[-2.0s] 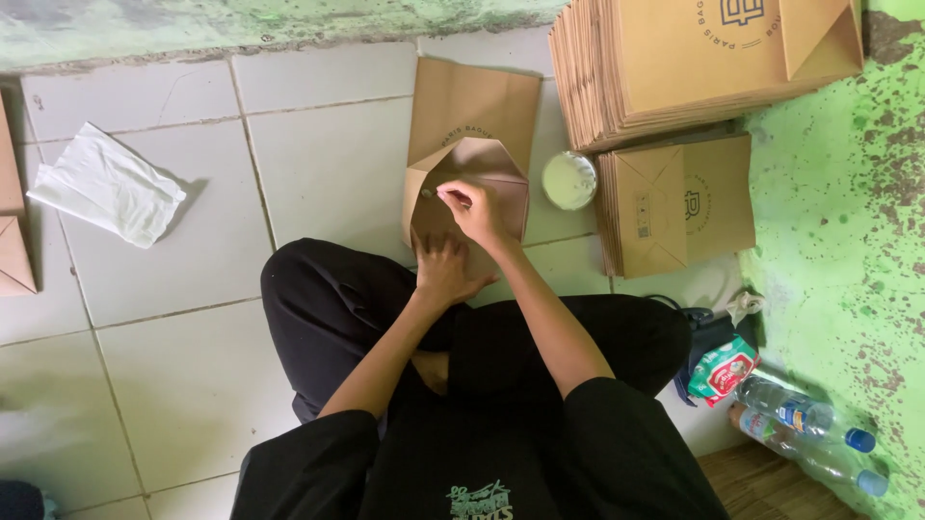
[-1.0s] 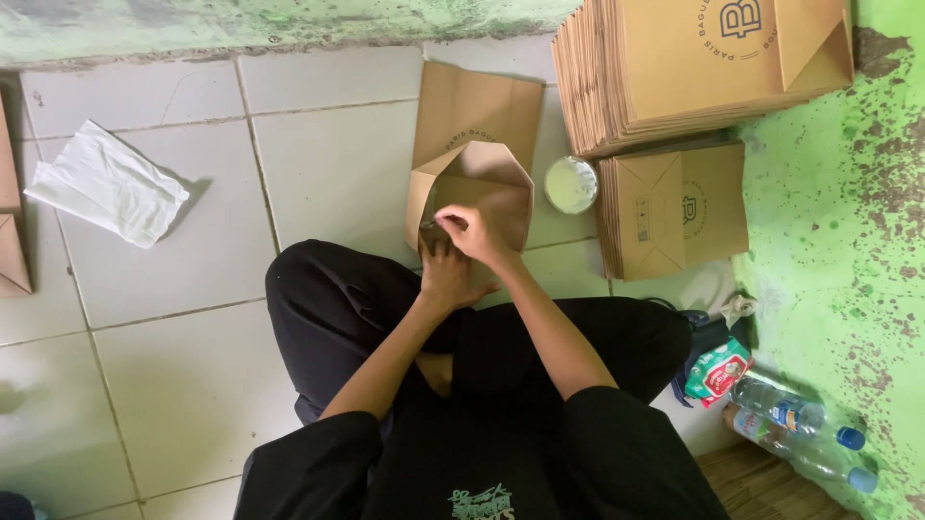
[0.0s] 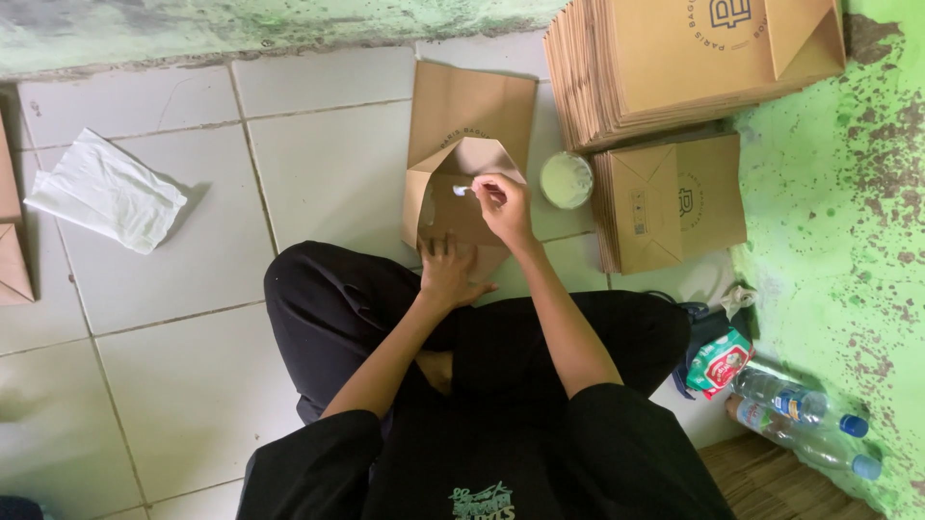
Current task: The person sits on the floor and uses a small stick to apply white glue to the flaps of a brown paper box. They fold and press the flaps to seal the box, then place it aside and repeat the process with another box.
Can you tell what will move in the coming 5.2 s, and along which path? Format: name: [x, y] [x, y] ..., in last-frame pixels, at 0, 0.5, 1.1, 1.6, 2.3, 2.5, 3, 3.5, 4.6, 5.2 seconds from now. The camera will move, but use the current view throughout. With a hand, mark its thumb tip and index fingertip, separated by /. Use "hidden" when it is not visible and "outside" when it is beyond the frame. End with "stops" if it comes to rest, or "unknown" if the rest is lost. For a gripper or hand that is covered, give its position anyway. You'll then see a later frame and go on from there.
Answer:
small glue stick: [465, 189] [474, 198] [476, 194] [472, 192] [473, 222] [478, 200] [503, 199] [508, 224] [512, 203] [582, 160]
left hand: [497, 290]/[472, 244] [496, 295]/[485, 246] [501, 294]/[483, 247] [499, 296]/[484, 248] [500, 293]/[483, 247] [498, 293]/[482, 247] [501, 255]/[475, 259] [506, 260]/[478, 247] [510, 255]/[478, 250] [524, 254]/[475, 247]
right hand: [477, 184]/[474, 180] [479, 193]/[479, 190] [480, 182]/[479, 187] [478, 184]/[475, 187] [471, 212]/[470, 215] [480, 193]/[476, 194] [510, 188]/[506, 182] [503, 211]/[505, 211] [517, 194]/[519, 200] [592, 164]/[601, 156]

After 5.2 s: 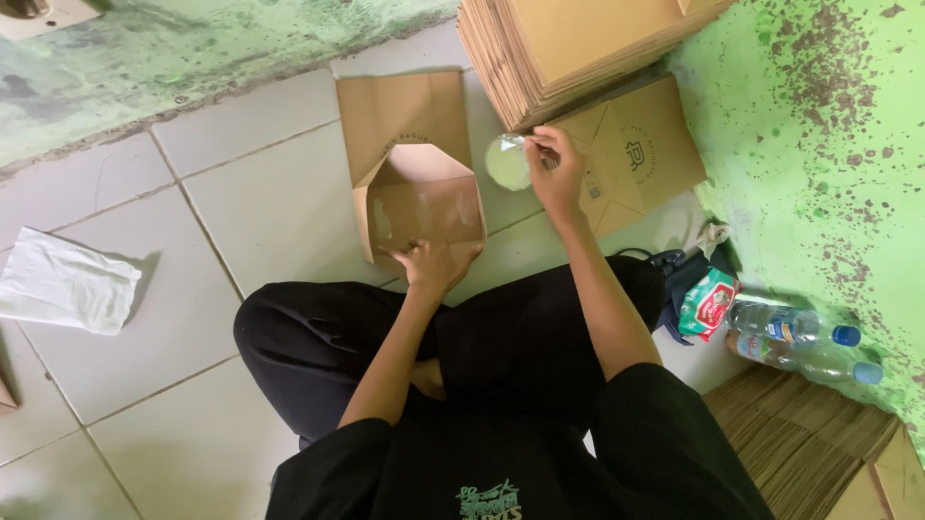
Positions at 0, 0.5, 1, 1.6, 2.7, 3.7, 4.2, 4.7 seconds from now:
small glue stick: [516, 140] [520, 167] [533, 159] [535, 160] [442, 209] [466, 211] stops
right hand: [526, 141]/[534, 132] [524, 164]/[526, 160] [551, 151]/[560, 149] [542, 159]/[541, 153] [442, 209]/[442, 207] [465, 207]/[464, 211] [472, 202]/[470, 203] [465, 199]/[468, 206]

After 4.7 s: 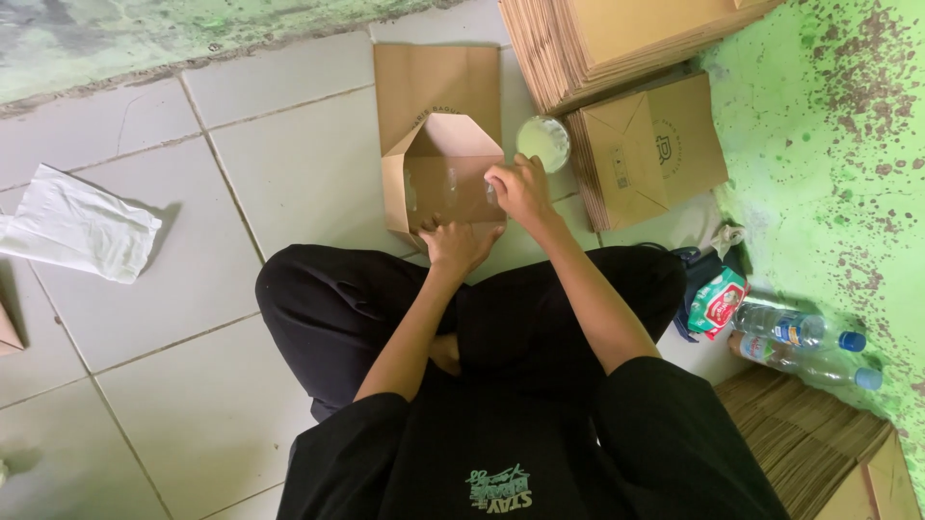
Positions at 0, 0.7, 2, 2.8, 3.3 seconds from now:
small glue stick: [490, 185] [463, 174] [480, 149] [548, 157] [556, 164]
left hand: [503, 229]/[464, 241] [503, 227]/[462, 238] [495, 229]/[460, 238] [457, 231]/[459, 225] [404, 201]/[411, 193]
right hand: [490, 177]/[493, 184] [464, 169]/[464, 168] [509, 148]/[507, 138] [567, 161]/[573, 148] [491, 204]/[486, 187]

